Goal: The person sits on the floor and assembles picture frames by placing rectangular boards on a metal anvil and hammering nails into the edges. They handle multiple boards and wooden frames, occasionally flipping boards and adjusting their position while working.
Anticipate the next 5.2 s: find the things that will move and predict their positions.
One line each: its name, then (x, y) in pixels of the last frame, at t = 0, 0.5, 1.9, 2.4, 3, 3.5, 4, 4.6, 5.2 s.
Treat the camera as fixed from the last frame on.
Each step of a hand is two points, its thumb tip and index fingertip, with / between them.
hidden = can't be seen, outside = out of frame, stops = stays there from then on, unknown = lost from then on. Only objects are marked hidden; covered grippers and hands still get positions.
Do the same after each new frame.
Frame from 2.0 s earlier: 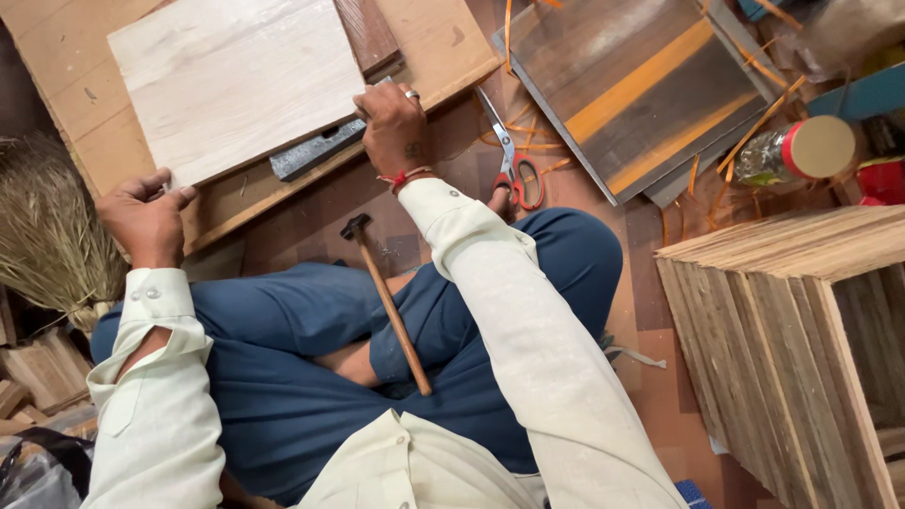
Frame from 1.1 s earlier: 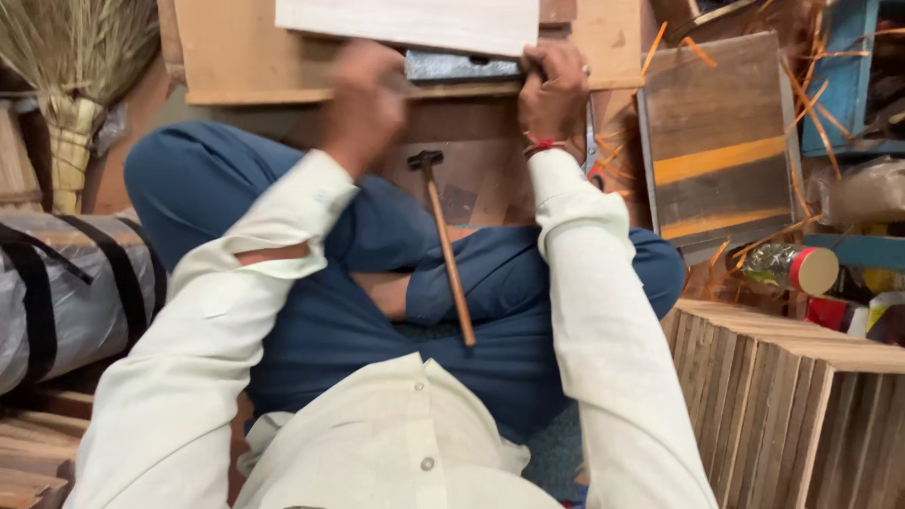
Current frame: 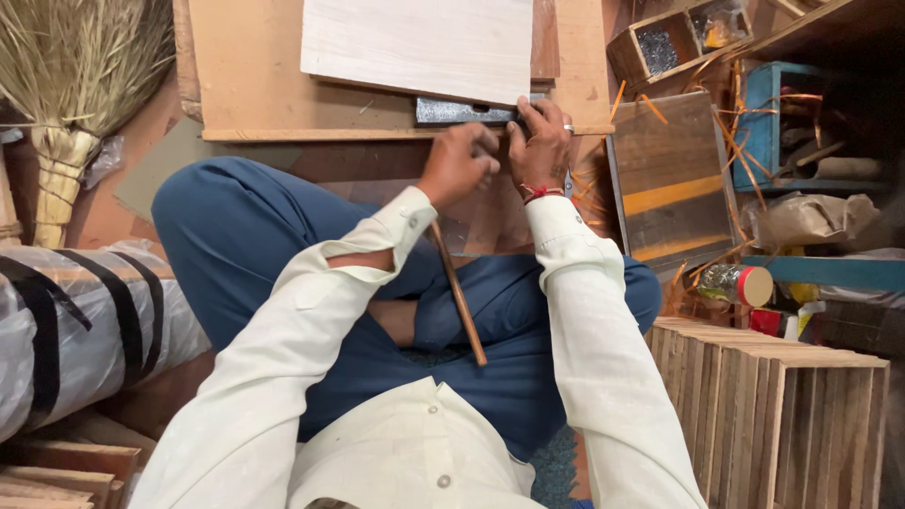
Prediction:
white rectangular board: (419, 31) (417, 9) (405, 3) (405, 3) (405, 3) (405, 3) (405, 3) (405, 3) (453, 25)
wooden-handled hammer: (452, 280) (452, 280) (549, 161) (539, 167) (529, 166) (532, 167) (533, 167) (528, 178) (535, 175)
left hand: (488, 159)/(495, 149) (505, 89)/(509, 93) (503, 94)/(509, 99) (491, 91)/(497, 94) (498, 91)/(499, 89) (481, 120)/(490, 114) (493, 212)/(495, 211) (458, 174)/(475, 169) (354, 73)/(349, 72)
right hand: (512, 127)/(521, 98) (511, 135)/(525, 100) (535, 222)/(548, 204) (535, 223)/(542, 209) (526, 217)/(536, 199) (529, 220)/(531, 213) (528, 220)/(522, 223) (524, 214)/(521, 219) (527, 214)/(530, 207)

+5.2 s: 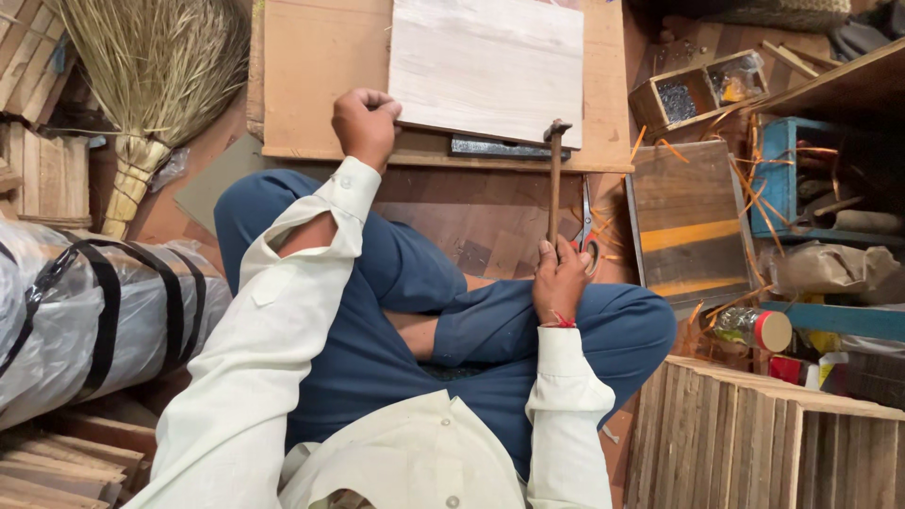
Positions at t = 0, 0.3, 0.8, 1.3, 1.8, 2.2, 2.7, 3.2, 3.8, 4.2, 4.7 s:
white rectangular board: (488, 69) (491, 75) (491, 75) (491, 75) (491, 75) (491, 75) (491, 75) (491, 75) (500, 79) (524, 83) (531, 107)
wooden-handled hammer: (554, 206) (552, 206) (552, 205) (551, 204) (545, 191) (530, 205) (529, 189) (522, 200) (550, 202) (518, 200) (535, 198)
left hand: (395, 106)/(391, 105) (427, 102)/(436, 94) (486, 119)/(494, 124) (491, 130)/(496, 131) (490, 132)/(495, 135) (480, 126)/(489, 127) (478, 131)/(484, 132) (479, 129)/(484, 129) (428, 128)/(423, 108) (453, 136)/(451, 116) (479, 240)/(482, 237)
right hand: (546, 243)/(548, 237) (543, 245)/(547, 236) (543, 244)/(547, 236) (542, 244)/(547, 236) (537, 249)/(547, 232) (534, 246)/(543, 235) (530, 241)/(538, 230) (529, 248)/(538, 230) (543, 246)/(543, 239) (521, 249)/(532, 234) (533, 246)/(526, 240)

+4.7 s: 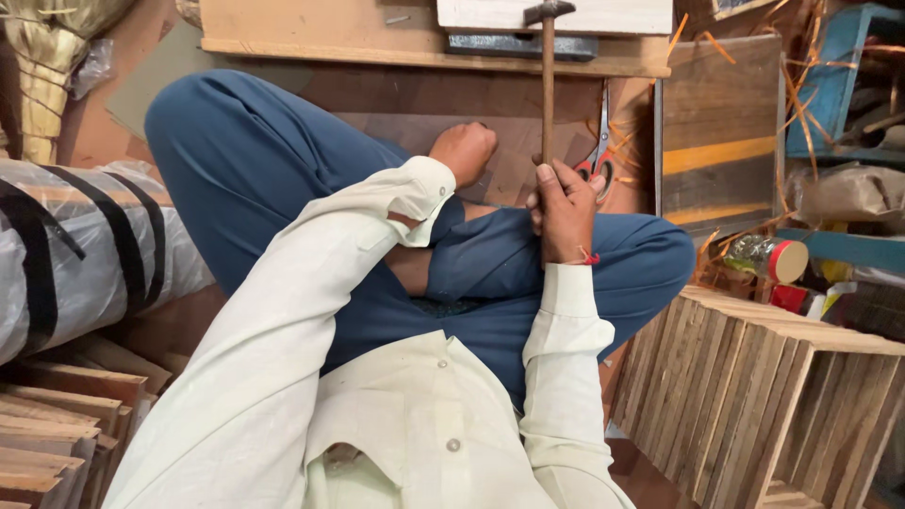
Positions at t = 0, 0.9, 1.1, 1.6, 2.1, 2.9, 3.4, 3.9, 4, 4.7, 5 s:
white rectangular board: (554, 11) (554, 11) (554, 11) (554, 11) (554, 11) outside outside outside outside outside outside
wooden-handled hammer: (547, 107) (538, 111) (536, 115) (533, 113) (527, 107) (517, 113) (518, 105) (609, 59) (567, 69) (509, 97) (520, 104)
left hand: (478, 156)/(481, 153) (489, 161)/(500, 147) (474, 100)/(496, 99) (457, 7)/(464, 9) (461, 18)/(466, 16) (457, 24)/outside (458, 22)/outside (463, 18)/outside stops
right hand: (542, 166)/(533, 159) (531, 164)/(532, 154) (528, 163)/(534, 150) (528, 165)/(534, 151) (523, 171)/(529, 156) (521, 166)/(529, 149) (521, 169)/(530, 152) (554, 160)/(566, 134) (536, 157)/(546, 135) (518, 162)/(528, 145) (521, 157)/(516, 168)

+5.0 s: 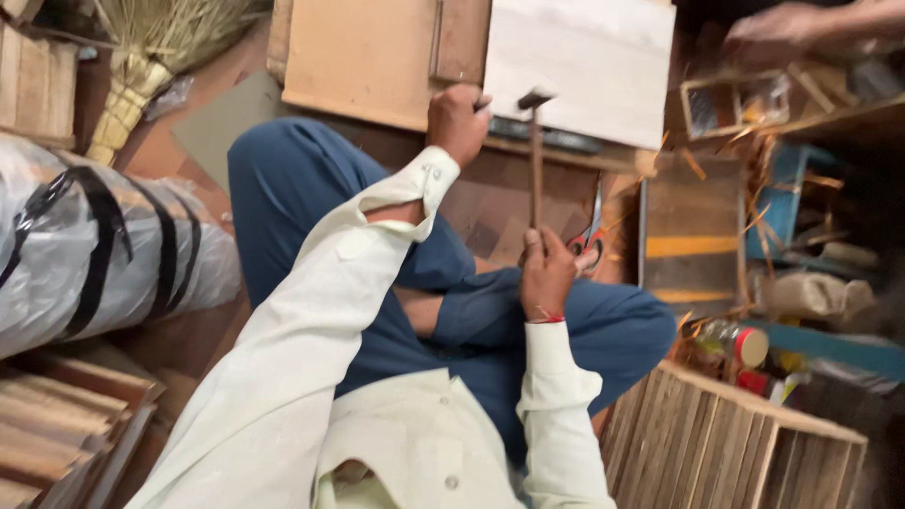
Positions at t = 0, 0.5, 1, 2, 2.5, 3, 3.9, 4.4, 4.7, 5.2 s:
white rectangular board: (578, 64) (577, 57) (586, 67) (537, 48) (531, 45) (521, 104) (506, 75) (508, 51) stops
wooden-handled hammer: (536, 184) (477, 267) (479, 276) (479, 276) (479, 276) (479, 276) (479, 276) (479, 276) (479, 276) (480, 268)
left hand: (491, 107)/(486, 95) (498, 99)/(482, 91) (439, 4)/(451, 12) (447, 96)/(448, 57) (452, 83)/(447, 65) (459, 90)/(453, 87) (504, 235)/(507, 235) (545, 96)/(555, 103) (557, 111)/(560, 113) (555, 112)/(560, 116)
right hand: (530, 227)/(524, 236) (482, 274)/(468, 268) (719, 237)/(672, 208) (561, 156)/(588, 138) (563, 146)/(578, 131) (557, 138)/(568, 126) (555, 141)/(560, 129) (551, 150)/(558, 129) (542, 168)/(563, 144) (476, 253)/(469, 249)

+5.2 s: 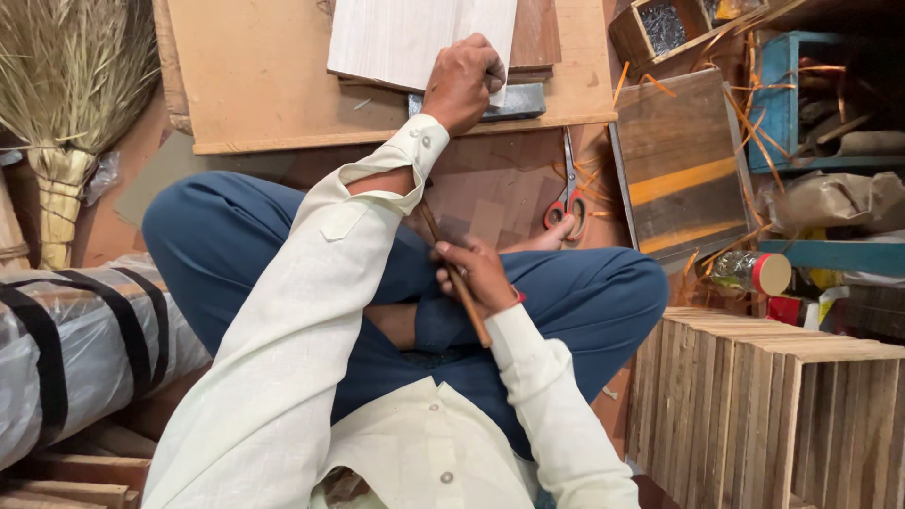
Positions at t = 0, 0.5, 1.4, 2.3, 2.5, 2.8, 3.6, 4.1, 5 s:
white rectangular board: (423, 28) (423, 28) (425, 27) (426, 24) (425, 5) outside (406, 14) (433, 59) (441, 37)
wooden-handled hammer: (448, 263) (533, 171) (553, 135) (557, 142) (526, 166) (504, 250) (441, 270) stops
left hand: (489, 76)/(495, 80) (496, 80)/(495, 82) (481, 78)/(498, 54) (485, 74)/(497, 40) (486, 74)/(497, 41) (508, 92)/(510, 82) (412, 117)/(397, 113) (392, 103)/(382, 72) (339, 71)/(339, 62)
right hand: (446, 247)/(441, 242) (527, 222)/(541, 195) (551, 213)/(571, 179) (551, 220)/(561, 195) (529, 213)/(535, 195) (502, 259)/(500, 265) (485, 223)/(494, 213) (469, 223)/(473, 218) (469, 210)/(473, 207)

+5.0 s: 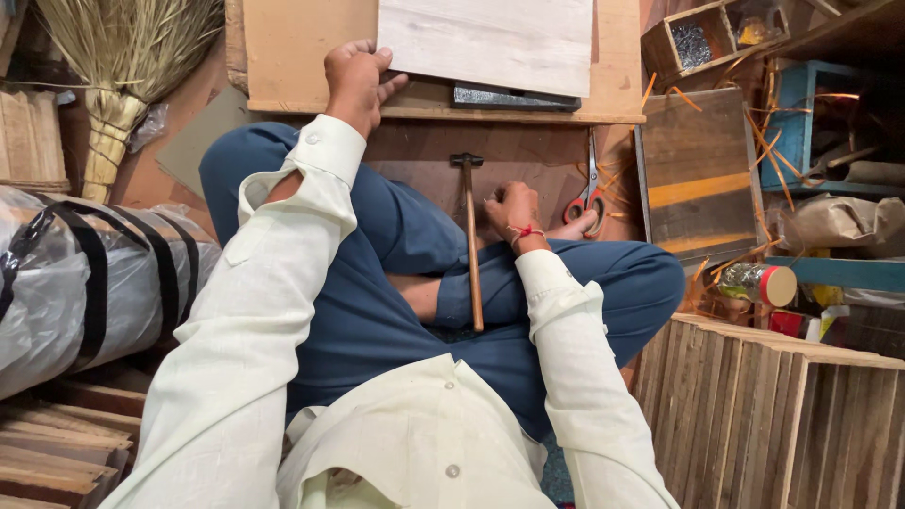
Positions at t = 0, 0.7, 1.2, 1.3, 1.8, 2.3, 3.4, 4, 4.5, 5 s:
white rectangular board: (485, 28) (488, 27) (488, 27) (488, 27) (488, 27) (488, 27) (488, 27) (488, 27) (487, 14) outside
wooden-handled hammer: (472, 242) (472, 242) (475, 239) (478, 235) (488, 233) (532, 149) (542, 131) (535, 129) (540, 153) (453, 241)
left hand: (387, 49)/(386, 42) (486, 183)/(486, 179) (477, 63)/(484, 65) (479, 61)/(486, 66) (479, 66)/(485, 70) (481, 71)/(487, 73) (470, 62)/(474, 65) (469, 63)/(474, 66) (472, 83)/(490, 70) (469, 98)/(486, 77)
right hand: (492, 199)/(495, 198) (503, 188)/(501, 193) (467, 245)/(479, 212) (470, 238)/(486, 206) (483, 241)/(474, 230) (527, 216)/(533, 200) (543, 207)/(550, 191) (539, 205)/(549, 186) (529, 225)/(522, 240) (474, 224)/(474, 230)

